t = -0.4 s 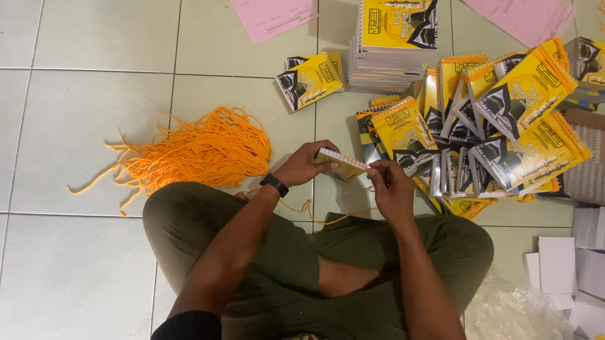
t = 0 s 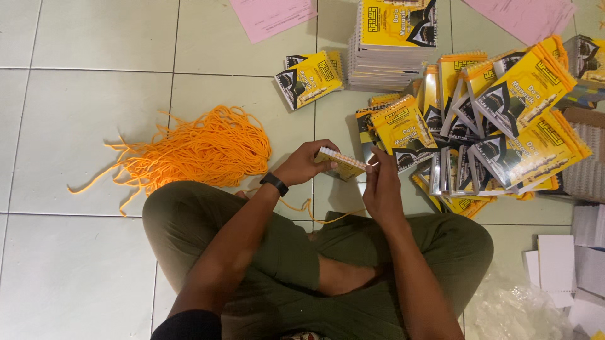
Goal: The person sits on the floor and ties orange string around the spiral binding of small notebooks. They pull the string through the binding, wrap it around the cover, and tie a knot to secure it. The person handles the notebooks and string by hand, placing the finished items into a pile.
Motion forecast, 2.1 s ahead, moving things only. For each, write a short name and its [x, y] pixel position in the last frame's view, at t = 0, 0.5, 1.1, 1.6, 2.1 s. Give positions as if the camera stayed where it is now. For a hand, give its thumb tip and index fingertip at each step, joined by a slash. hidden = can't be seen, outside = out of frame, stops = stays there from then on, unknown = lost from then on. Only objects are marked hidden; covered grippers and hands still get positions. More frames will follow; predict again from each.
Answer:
small yellow spiral notebook: [342, 163] [339, 163] [334, 160] stops
left hand: [338, 162]/[339, 153] [339, 164]/[339, 153] [330, 160]/[330, 141] [321, 148]/[321, 142] [316, 149]/[318, 147]
right hand: [374, 167]/[374, 149] [347, 170]/[367, 142] [344, 167]/[351, 140] [348, 172]/[343, 139] [351, 175]/[348, 141]

